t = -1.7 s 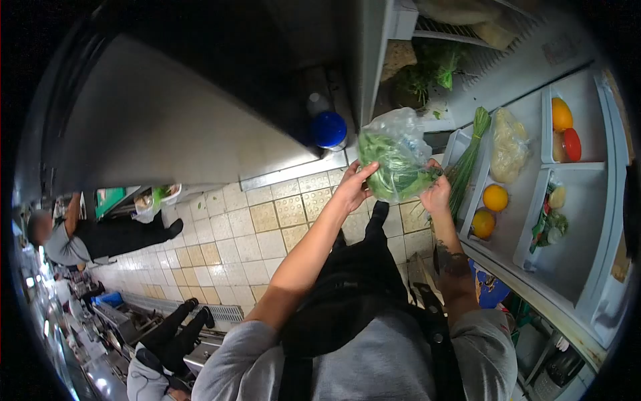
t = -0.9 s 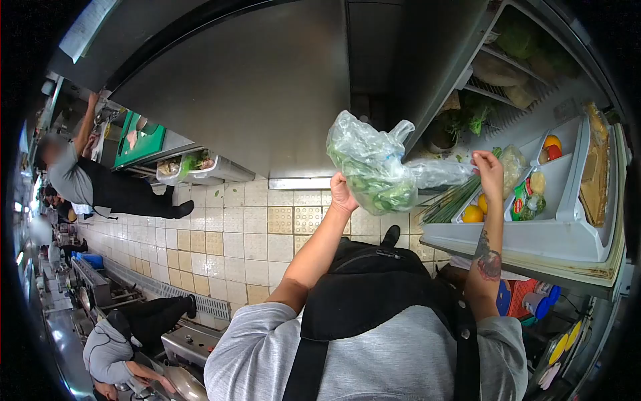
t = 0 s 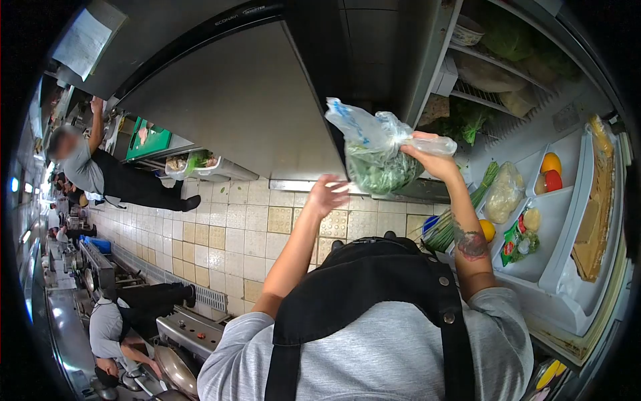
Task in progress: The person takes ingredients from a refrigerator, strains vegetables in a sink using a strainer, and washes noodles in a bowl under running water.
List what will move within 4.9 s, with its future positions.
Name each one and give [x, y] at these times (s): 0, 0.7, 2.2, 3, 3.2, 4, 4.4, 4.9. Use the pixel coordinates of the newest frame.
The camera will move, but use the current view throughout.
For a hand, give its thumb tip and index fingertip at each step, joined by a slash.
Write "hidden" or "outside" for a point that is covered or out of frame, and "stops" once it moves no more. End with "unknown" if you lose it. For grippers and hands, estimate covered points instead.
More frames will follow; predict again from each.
clear plastic bag of leafy greens: [381, 158] [406, 151] [404, 175] [401, 180] [406, 186] [385, 165] [382, 172] [381, 187]
left hand: [329, 174]/[340, 175] [396, 160]/[387, 152] [375, 151]/[378, 152] [356, 154]/[351, 149] [363, 159]/[364, 154] [349, 180]/[338, 147] [352, 179]/[341, 145] [347, 195]/[337, 159]
right hand: [403, 148]/[407, 146] [398, 159]/[403, 157] [451, 163]/[452, 159] [439, 183]/[430, 184] [442, 173]/[440, 167] [463, 181]/[450, 170] [454, 193]/[448, 179] [449, 202]/[441, 190]

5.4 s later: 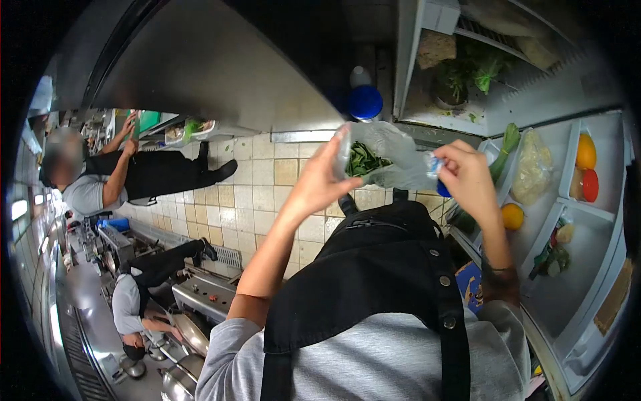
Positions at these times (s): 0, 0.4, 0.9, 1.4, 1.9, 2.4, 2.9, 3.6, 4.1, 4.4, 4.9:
clear plastic bag of leafy greens: [379, 158] [450, 152] [498, 162] [518, 169] [539, 177] [513, 154] [505, 163] [502, 155] [492, 184] [464, 192] [454, 169]
left hand: [358, 180]/[347, 125] [413, 143]/[410, 134] [437, 203]/[419, 121] [490, 152]/[497, 141] [493, 146]/[493, 131] [459, 131]/[474, 129] [544, 148]/[527, 150] [499, 124]/[501, 119] [488, 166]/[496, 164] [488, 174]/[477, 185] [455, 137]/[458, 137]
right hand: [443, 166]/[439, 154] [442, 181]/[481, 106] [485, 140]/[492, 129] [497, 194]/[500, 180] [584, 185]/[589, 175] [577, 164]/[579, 157] [570, 148]/[569, 141] [521, 136]/[523, 133] [520, 158]/[515, 139] [491, 177]/[489, 159] [461, 171]/[471, 155]

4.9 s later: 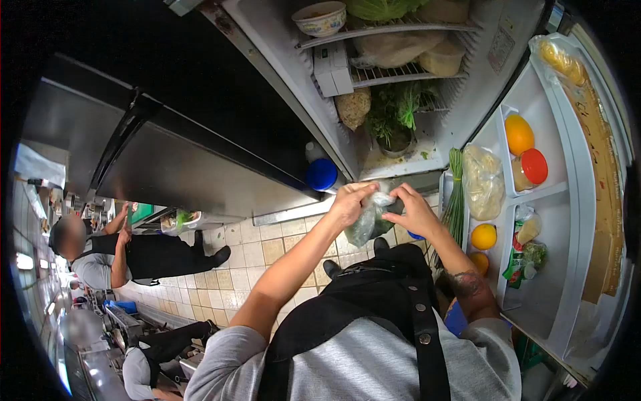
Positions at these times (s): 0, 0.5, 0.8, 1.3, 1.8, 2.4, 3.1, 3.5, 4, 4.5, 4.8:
clear plastic bag of leafy greens: [371, 218] [372, 196] [392, 215] [442, 176] [449, 185] stops
refrigerator door with shelves: [546, 206] [546, 206] [546, 206] [546, 206] [546, 206] [546, 206] [529, 205] [530, 212] [537, 231] stops
left hand: [374, 187]/[379, 186] [379, 218]/[379, 211] [324, 244]/[320, 237] [281, 287]/[279, 287] [284, 278]/[283, 277] [276, 270]/[275, 267] [274, 291]/[273, 290] [273, 274]/[272, 272] [270, 268]/[268, 266] [294, 254]/[294, 250] [275, 264]/[274, 261]
right hand: [385, 216]/[393, 197] [379, 212]/[379, 204] [394, 220]/[395, 216] [439, 193]/[440, 190] [408, 206]/[410, 195] [395, 258]/[396, 255] [395, 276]/[406, 267] [419, 274]/[420, 274] [427, 266]/[423, 267] [444, 221]/[458, 211] [457, 233]/[459, 231]

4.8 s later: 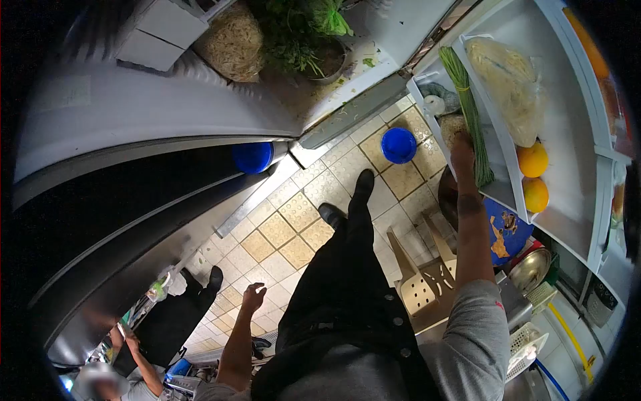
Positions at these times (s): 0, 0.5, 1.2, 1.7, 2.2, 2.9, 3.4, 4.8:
bunch of long green chives: [471, 115] [471, 115] [461, 114] [474, 128] [493, 175] [434, 110] [434, 104] [409, 146]
clear plastic bag of beige noodles: [452, 127] [452, 127] [443, 125] [451, 143] [467, 129] [284, 183] [287, 221] [311, 353]
metal pot of sprouts and vegetables: [448, 195] [448, 195] [448, 195] [448, 195] [448, 195] [448, 195] [448, 195] [318, 158]
left hand: [266, 289]/[263, 285] [398, 174]/[393, 166] [446, 152]/[455, 129] [459, 140]/[470, 131] [454, 140]/[466, 123] [282, 209]/[279, 188] [284, 244]/[274, 231] [316, 347]/[313, 350]
right hand: [455, 147]/[457, 142] [457, 147]/[457, 133] [457, 138]/[469, 121] [466, 152]/[478, 144] [471, 171]/[481, 164] [440, 122]/[442, 109] [441, 129]/[449, 116] [339, 198]/[333, 194]

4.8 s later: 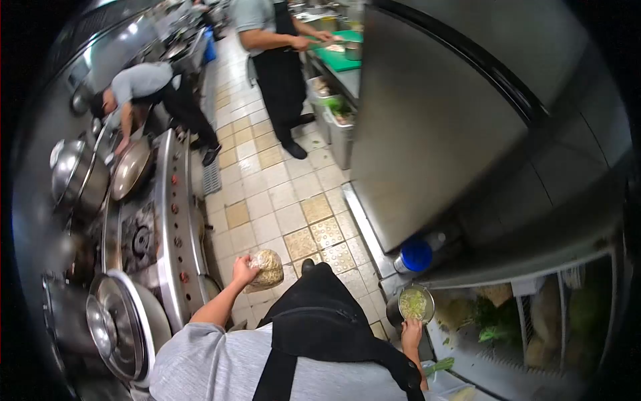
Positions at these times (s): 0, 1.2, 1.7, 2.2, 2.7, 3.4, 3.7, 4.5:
clear plastic bag of beige noodles: [264, 270] [186, 190] [187, 161] hidden hidden [226, 46] [248, 19] [287, 9]
metal pot of sprouts and vegetables: [413, 306] [233, 118] [210, 87] [220, 62] [238, 42] [264, 9] [276, 9] [284, 12]
left hand: [257, 269]/[250, 262] [184, 196]/[179, 195] [189, 165]/[184, 166] [176, 132]/[173, 134] [176, 82]/[173, 83] [223, 47]/[223, 46] [244, 19]/[245, 18] [282, 11]/[284, 8]
right hand: [403, 324]/[407, 321] [246, 128]/[246, 125] [215, 90]/[216, 88] [223, 67]/[223, 65] [239, 46]/[239, 45] [269, 17]/[269, 15] [278, 18]/[278, 16] [279, 17]/[280, 16]

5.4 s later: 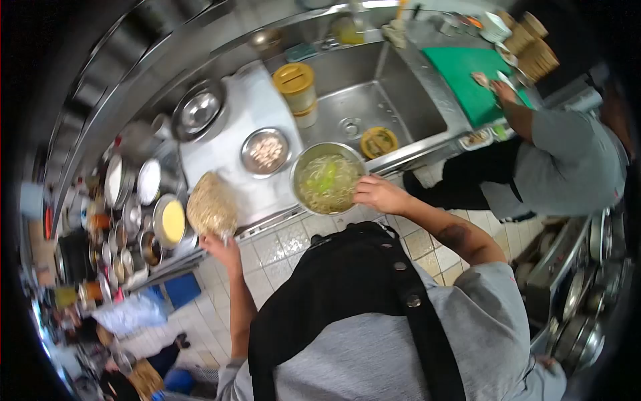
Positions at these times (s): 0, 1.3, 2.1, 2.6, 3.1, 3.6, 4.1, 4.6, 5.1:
clear plastic bag of beige noodles: [212, 206] [214, 224] [214, 224] [214, 224] [214, 224] [214, 224] hidden hidden hidden
metal pot of sprouts and vegetables: [329, 178] [319, 195] [311, 204] [309, 200] [307, 252] [332, 361] outside outside outside
left hand: [227, 239]/[210, 229] [276, 241]/[248, 232] [327, 209]/[307, 204] [329, 211]/[308, 207] [316, 255]/[300, 260] [340, 350]/[340, 350] outside [415, 397]/[414, 395] [415, 400]/[411, 398]
right hand: [363, 204]/[357, 201] [339, 215]/[328, 213] [323, 221]/[310, 220] [330, 202]/[319, 195] [322, 252]/[308, 262] [343, 362]/[333, 374] outside outside outside

